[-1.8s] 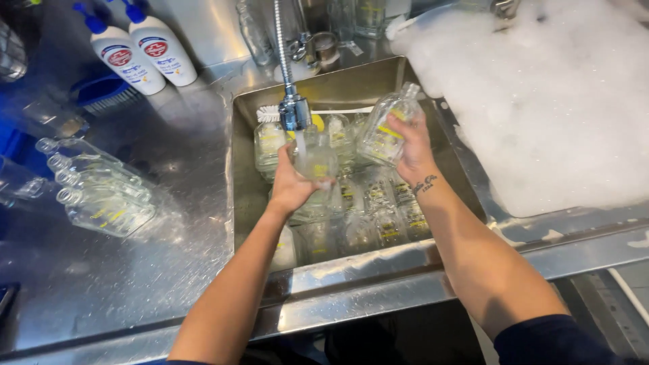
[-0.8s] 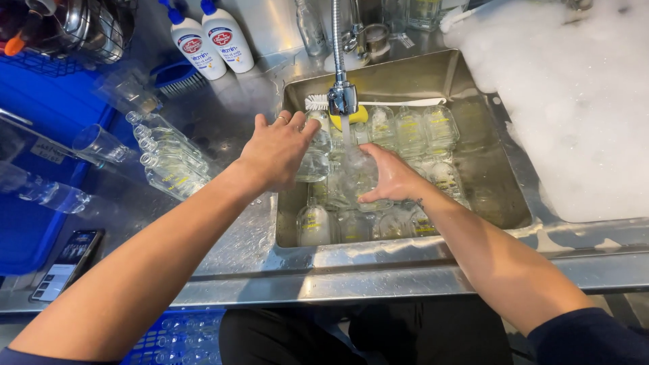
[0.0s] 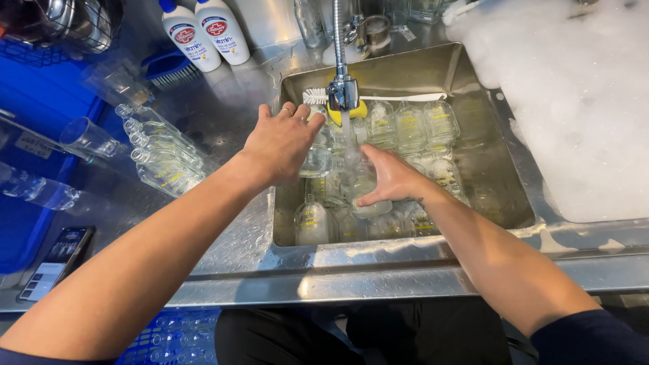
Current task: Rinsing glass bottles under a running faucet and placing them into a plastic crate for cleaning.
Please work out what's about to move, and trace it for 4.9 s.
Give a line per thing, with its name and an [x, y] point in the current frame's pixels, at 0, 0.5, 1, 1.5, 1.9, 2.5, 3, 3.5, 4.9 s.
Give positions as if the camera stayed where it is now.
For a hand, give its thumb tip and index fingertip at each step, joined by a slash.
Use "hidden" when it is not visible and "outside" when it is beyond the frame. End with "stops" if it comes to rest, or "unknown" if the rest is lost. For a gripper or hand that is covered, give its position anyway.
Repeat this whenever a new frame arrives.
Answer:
pair of clear glass bottles with yellow print: [311, 152] [310, 155] [312, 156] [315, 154] [316, 154] [316, 150] [305, 138] [268, 133] [264, 157]
left hand: [282, 160]/[314, 128] [282, 161]/[313, 131] [282, 163]/[314, 131] [286, 159]/[318, 128] [289, 158]/[322, 124] [285, 159]/[321, 118] [301, 144]/[328, 118] [298, 154]/[315, 139] [303, 183]/[310, 168]
right hand: [361, 207]/[360, 160] [359, 207]/[356, 160] [359, 208]/[358, 161] [359, 208]/[361, 164] [360, 207]/[361, 164] [360, 207]/[362, 162] [358, 204]/[363, 158] [355, 193]/[371, 153] [358, 197]/[370, 154]

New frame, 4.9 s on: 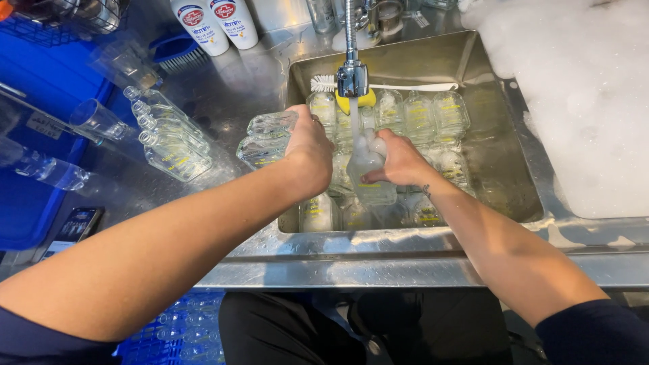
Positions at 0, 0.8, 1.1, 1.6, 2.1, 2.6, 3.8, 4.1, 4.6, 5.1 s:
pair of clear glass bottles with yellow print: [270, 140] [281, 140] [273, 138] [266, 126] [256, 123] [272, 121] [341, 157] stops
pair of clear glass bottles with yellow print: [370, 172] [374, 177] [367, 177] [362, 175] [363, 172] [362, 147] [434, 105] [438, 106] [429, 108] [436, 106]
left hand: [308, 167]/[316, 153] [272, 155]/[289, 105] [283, 159]/[275, 109] [274, 133]/[254, 120] [264, 125]/[245, 110] [282, 118]/[239, 103] [354, 170]/[327, 121] [363, 183]/[339, 125] stops
right hand: [362, 184]/[376, 141] [367, 189]/[369, 143] [361, 193]/[362, 149] [356, 192]/[360, 147] [361, 172]/[366, 147] [360, 123]/[357, 126] [468, 101]/[441, 103] [471, 105]/[451, 107] [457, 98]/[431, 100] [464, 115]/[431, 125]

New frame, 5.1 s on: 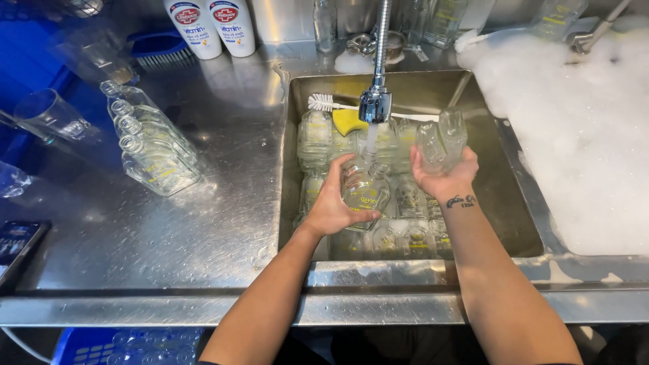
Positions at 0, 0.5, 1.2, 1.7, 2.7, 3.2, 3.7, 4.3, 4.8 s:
pair of clear glass bottles with yellow print: [365, 190] [361, 188] [362, 187] [363, 191] [358, 196] [359, 198] [358, 204] [357, 204] [351, 187]
pair of clear glass bottles with yellow print: [442, 141] [449, 140] [456, 138] [466, 137] [459, 136] [454, 137] [449, 139] stops
left hand: [380, 217]/[354, 154] [377, 216]/[351, 151] [378, 215]/[352, 152] [379, 218]/[354, 155] [374, 217]/[350, 159] [372, 223]/[351, 163] [375, 234]/[349, 171] [375, 231]/[347, 170] [377, 201]/[336, 153]
right hand: [472, 153]/[434, 158] [479, 150]/[445, 153] [488, 148]/[459, 149] [491, 149]/[463, 147] [490, 148]/[457, 151] [485, 149]/[452, 150] [483, 146]/[453, 156] stops

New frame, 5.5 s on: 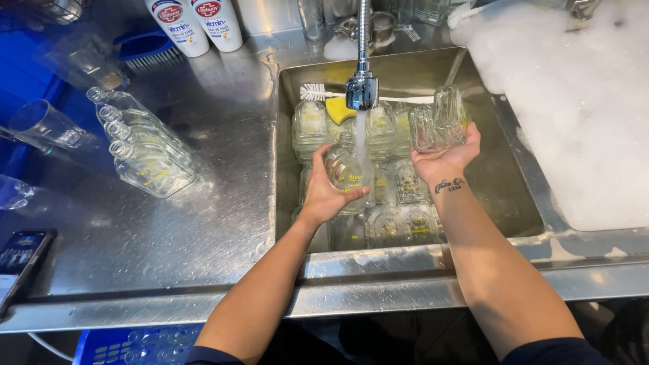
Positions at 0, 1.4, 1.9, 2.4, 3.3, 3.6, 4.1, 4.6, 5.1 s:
pair of clear glass bottles with yellow print: [348, 172] [352, 177] [352, 177] [350, 176] [355, 181] [310, 167] [312, 153] [331, 151] [333, 151]
pair of clear glass bottles with yellow print: [438, 123] [438, 121] [438, 121] [437, 120] [436, 120] [371, 186] [367, 189] stops
left hand: [371, 189]/[333, 141] [370, 195]/[334, 145] [370, 195]/[334, 146] [369, 191]/[331, 143] [334, 195]/[377, 161] [288, 191]/[346, 165] [285, 177]/[349, 150] [294, 175]/[359, 152] [299, 172]/[361, 154]
right hand: [473, 121]/[447, 136] [475, 116]/[445, 137] [475, 119]/[446, 139] [476, 118]/[446, 135] [453, 108]/[437, 110] [368, 201]/[365, 139] [366, 212]/[357, 161] [368, 207]/[357, 155] [368, 206]/[355, 155]

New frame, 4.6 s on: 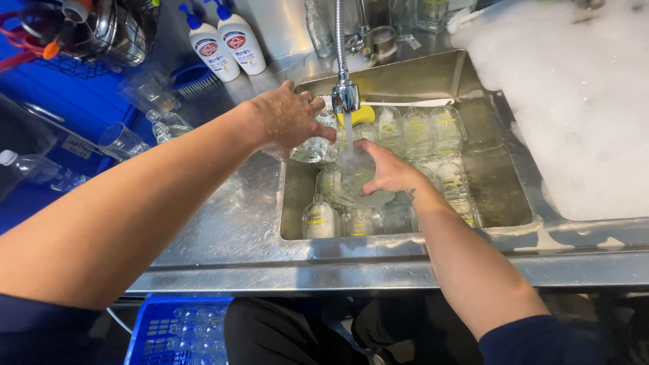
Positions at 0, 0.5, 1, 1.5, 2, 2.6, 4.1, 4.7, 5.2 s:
pair of clear glass bottles with yellow print: [311, 140] [314, 141] [311, 143] [312, 142] [310, 142] [310, 149] [199, 194] [191, 178] [195, 177]
pair of clear glass bottles with yellow print: [361, 176] [360, 175] [361, 177] [366, 183] [366, 183] [370, 184] [366, 172] [366, 167] [353, 163]
left hand: [281, 159]/[337, 141] [285, 158]/[340, 143] [284, 158]/[337, 144] [286, 152]/[332, 140] [286, 149]/[334, 141] [288, 153]/[328, 145] [216, 190]/[155, 167] [214, 187]/[150, 158] [363, 182]/[339, 144]
right hand: [362, 195]/[353, 149] [363, 195]/[352, 150] [365, 197]/[352, 155] [362, 203]/[353, 159] [366, 201]/[355, 161] [367, 201]/[355, 162] [359, 180]/[363, 137] [365, 180]/[367, 140] [348, 168]/[353, 134]

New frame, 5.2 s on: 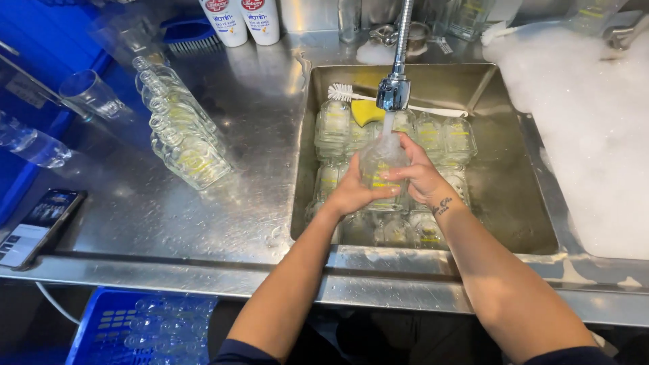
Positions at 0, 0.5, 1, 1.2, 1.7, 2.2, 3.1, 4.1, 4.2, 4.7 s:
pair of clear glass bottles with yellow print: [384, 172] [382, 171] [381, 171] [375, 169] [371, 160] [366, 152] [381, 164] [349, 150] [354, 148] [365, 149]
pair of soapy glass bottles: [340, 225] [340, 225] [340, 225] [340, 225] [334, 226] [423, 212] [443, 161] [376, 185] stops
left hand: [401, 197]/[369, 148] [394, 165]/[373, 137] [389, 167]/[374, 138] [381, 159]/[365, 132] [370, 151]/[360, 129] [369, 143]/[353, 125] [384, 148]/[360, 133] [332, 174]/[370, 148] [337, 173]/[376, 148] [349, 173]/[389, 151]
right hand: [377, 177]/[385, 140] [387, 131]/[394, 128] [372, 252]/[377, 254] [365, 221]/[367, 224] [462, 68]/[478, 77] [404, 203]/[418, 182] [430, 160]/[463, 136] [387, 214]/[384, 164] stops

